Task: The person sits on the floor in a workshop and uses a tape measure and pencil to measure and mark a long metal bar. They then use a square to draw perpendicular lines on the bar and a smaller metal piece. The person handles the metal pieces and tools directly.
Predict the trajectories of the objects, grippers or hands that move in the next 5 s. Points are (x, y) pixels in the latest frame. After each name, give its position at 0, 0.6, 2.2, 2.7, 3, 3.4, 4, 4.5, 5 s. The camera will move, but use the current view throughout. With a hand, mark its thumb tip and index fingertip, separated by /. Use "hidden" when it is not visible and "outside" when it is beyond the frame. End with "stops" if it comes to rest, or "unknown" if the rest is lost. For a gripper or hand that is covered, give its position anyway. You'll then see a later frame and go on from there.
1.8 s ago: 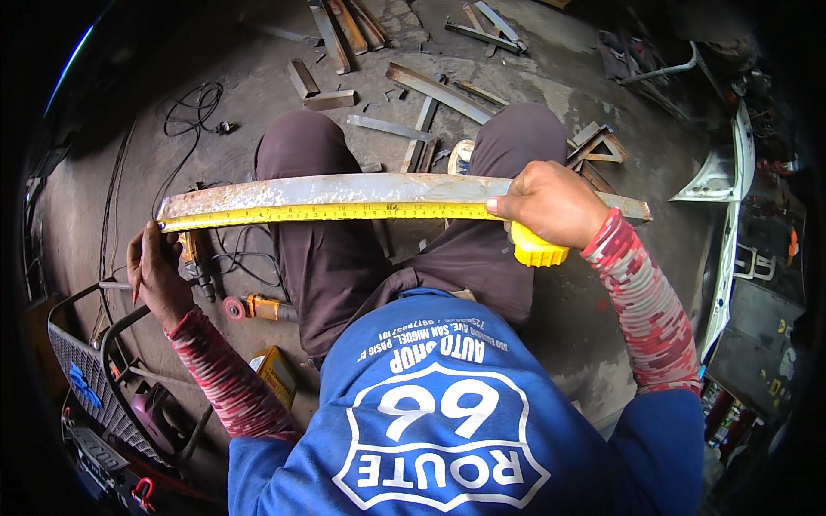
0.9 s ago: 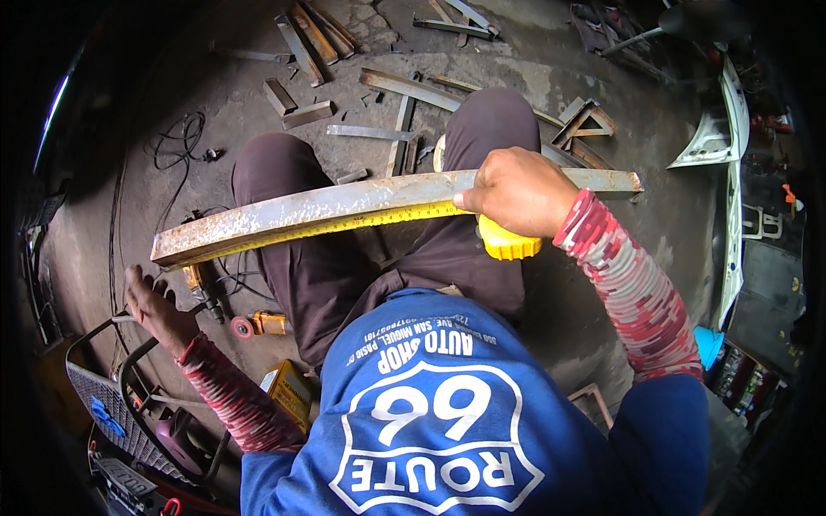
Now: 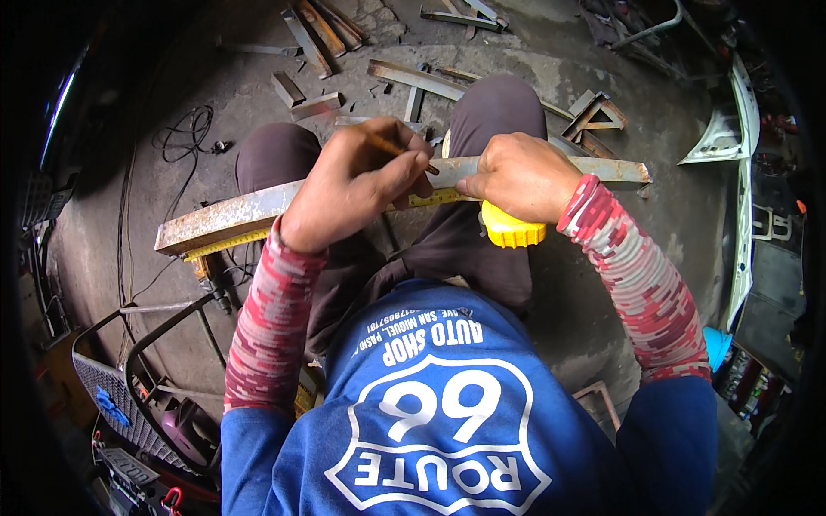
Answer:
long rusty square metal bar: (441, 173) (404, 178) (380, 197) (379, 190) (384, 189) (394, 193) (395, 179) (405, 185) (405, 185)
yellow tape measure: (512, 227) (513, 228) (525, 229) (520, 224) (519, 224) (518, 224) (518, 226) (525, 302) (537, 312)
yellow pencil: (403, 152) (353, 86) (402, 133) (401, 128) (400, 106) (390, 134) (332, 69) (150, 332) (456, 296)
left hand: (425, 155)/(421, 159) (375, 132)/(374, 86) (439, 158)/(426, 161) (438, 153)/(425, 157) (439, 149)/(426, 150) (431, 155)/(420, 159) (383, 62)/(392, 58) (137, 367)/(162, 339) (484, 300)/(502, 268)
right hand: (461, 183)/(495, 192) (462, 183)/(497, 194) (469, 193)/(499, 201) (466, 187)/(498, 193) (464, 186)/(496, 196) (465, 181)/(500, 194) (466, 187)/(500, 196) (474, 286)/(483, 294) (495, 289)/(496, 296)

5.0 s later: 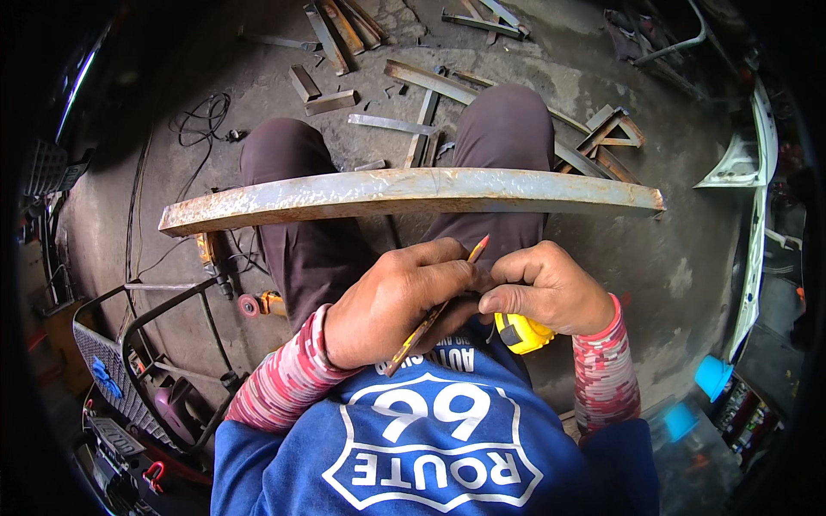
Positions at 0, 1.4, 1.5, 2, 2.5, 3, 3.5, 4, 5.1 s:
long rusty square metal bar: (413, 188) (473, 180) (472, 179) (458, 177) (467, 177) (428, 191) (401, 194) (421, 195) (503, 205)
yellow tape measure: (523, 332) (703, 244) (697, 239) (692, 238) (681, 239) (679, 242) (666, 238) (667, 241) (643, 262)
yellow pencil: (439, 307) (379, 216) (377, 212) (368, 209) (368, 209) (354, 222) (374, 231) hidden (626, 167)
left hand: (469, 313)/(489, 283) (411, 200)/(415, 187) (413, 201)/(415, 190) (409, 203)/(408, 193) (408, 206)/(407, 196) (396, 207)/(397, 193) (403, 209)/(380, 198) (382, 217)/(368, 206) (638, 200)/(625, 205)
right hand: (481, 303)/(484, 310) (672, 207)/(677, 212) (669, 202)/(673, 208) (663, 201)/(665, 205) (649, 203)/(646, 202) (652, 214)/(649, 219) (656, 220)/(653, 225) (648, 221)/(646, 225) (635, 224)/(631, 227)

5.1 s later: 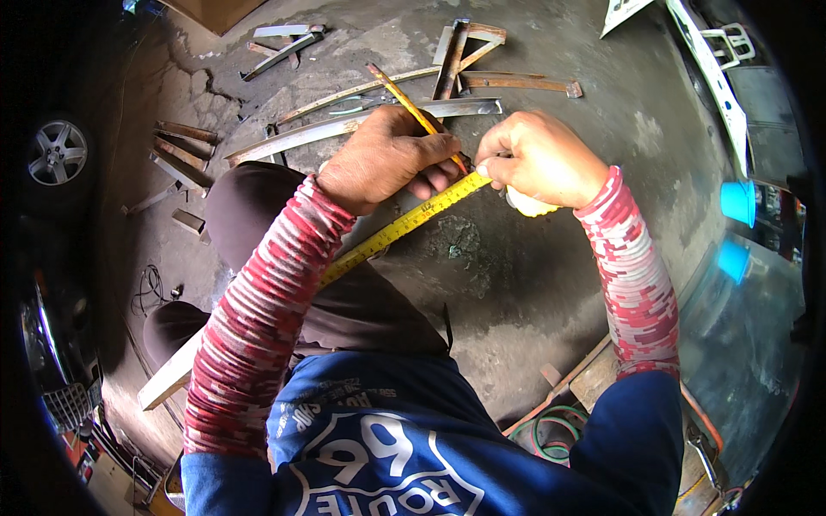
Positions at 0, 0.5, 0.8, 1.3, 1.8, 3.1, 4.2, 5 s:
long rusty square metal bar: (338, 252) (349, 256) (350, 262) (350, 267) (348, 264) (365, 258) (395, 253) (396, 254)
yellow tape measure: (530, 201) (532, 214) (530, 223) (529, 225) (527, 224) (535, 225) stops
yellow pencil: (418, 117) (417, 120) (413, 123) (412, 123) (406, 125) (361, 97) (430, 104) (425, 118)
left hand: (458, 142)/(455, 155) (455, 147)/(454, 162) (452, 150)/(453, 165) (449, 154)/(448, 164) (444, 153)/(444, 163) (404, 113)/(403, 119) (438, 125)/(430, 125) (433, 135)/(432, 131)

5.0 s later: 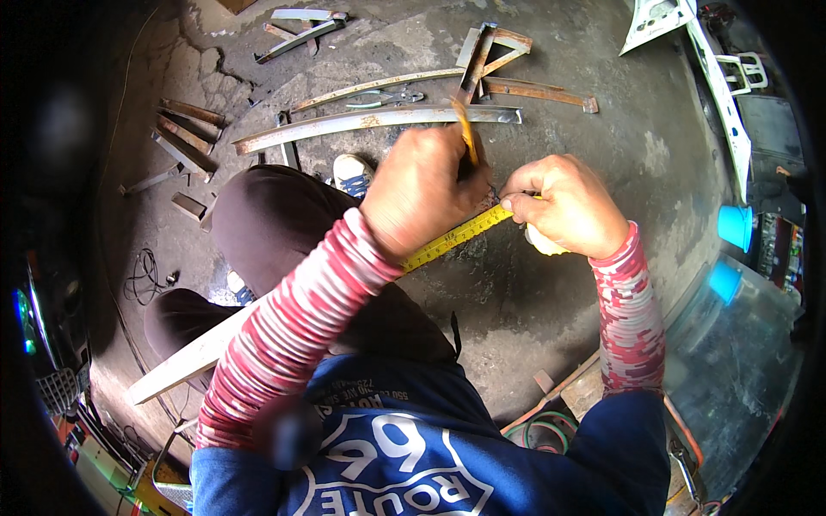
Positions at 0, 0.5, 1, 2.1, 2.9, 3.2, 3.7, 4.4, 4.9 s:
long rusty square metal bar: (407, 258) (313, 270) (313, 270) (261, 276) (203, 174) (222, 145) (294, 23) (233, 88) (164, 139)
yellow tape measure: (543, 240) (575, 316) (545, 336) (280, 244) (280, 244) (280, 244) (303, 230) (254, 170) (258, 166)
yellow pencil: (469, 139) (136, 289) (113, 435) (184, 395) (138, 389) (250, 243) (297, 227) (241, 201) (205, 271)
left hand: (475, 158)/(474, 153) (148, 244)/(169, 221) (107, 455)/(84, 390) (180, 395)/(191, 364) (135, 371)/(138, 343) (254, 236)/(257, 237) (307, 233)/(296, 232) (248, 188)/(249, 187) (171, 424)/(172, 396)
right hand: (513, 199)/(515, 203) (532, 302)/(521, 263) (468, 347)/(467, 328) (303, 323)/(258, 299) (274, 247)/(254, 214) (319, 228)/(316, 190) (366, 217)/(374, 176) (339, 202)/(334, 166) (290, 197)/(267, 176)

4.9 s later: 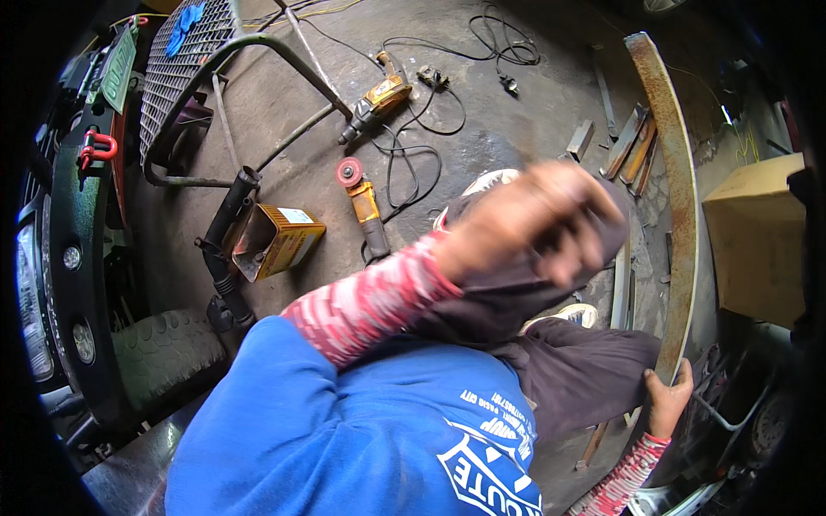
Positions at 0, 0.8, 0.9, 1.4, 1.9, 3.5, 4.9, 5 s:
long rusty square metal bar: (681, 193) (595, 230) (668, 237) (641, 228) (639, 246) (617, 274) (630, 272) (630, 272)
yellow pencil: (595, 223) (566, 175) (607, 217) (613, 215) (598, 229) (543, 266) hidden hidden
metal try square: (580, 242) (580, 242) (580, 242) (566, 233) (629, 179) (573, 283) (616, 294) (620, 300)
left hand: (558, 180)/(588, 214) (592, 184)/(589, 147) (620, 233)/(635, 198) (606, 231)/(619, 209) (603, 232)/(624, 217) (573, 284)/(576, 280) (582, 295)/(582, 298) (584, 300)/(583, 304)
right hand: (650, 373)/(664, 358) (631, 325)/(640, 301) (649, 273)/(645, 272) (562, 246)/(572, 246) (631, 201)/(632, 201) (614, 334)/(677, 312) (612, 338)/(697, 324) (616, 339)/(697, 326)

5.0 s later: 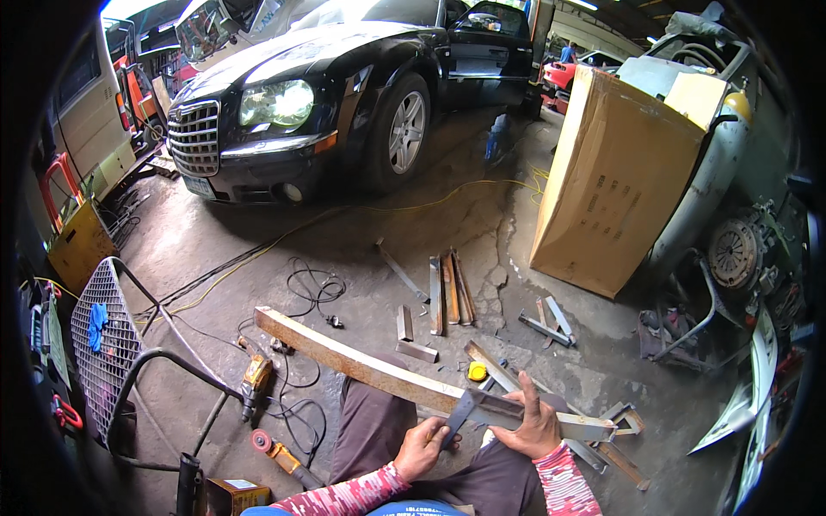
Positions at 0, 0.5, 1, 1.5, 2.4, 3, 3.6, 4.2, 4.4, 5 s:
long rusty square metal bar: (436, 395) (438, 395) (425, 391) (429, 392) (431, 392) (423, 390) (428, 391) (429, 391) (429, 391) (420, 387)
yellow pencil: hidden (435, 441) (428, 431) (421, 420) (437, 428) (441, 429) (405, 452) (429, 436) (427, 442) (424, 453)
metal try square: (463, 409) (470, 418) (445, 407) (460, 417) stops
left hand: (447, 428)/(451, 430) (454, 436)/(457, 439) (431, 428)/(434, 419) (446, 413)/(455, 415) (457, 421)/(463, 434) (459, 422)/(467, 431) (428, 431)/(428, 432) (445, 427)/(447, 413) stops
right hand: (492, 428)/(525, 370) (497, 424)/(505, 401) (466, 397)/(476, 390) (481, 404)/(490, 396) (482, 401)/(490, 391) (474, 409)/(486, 392) stops

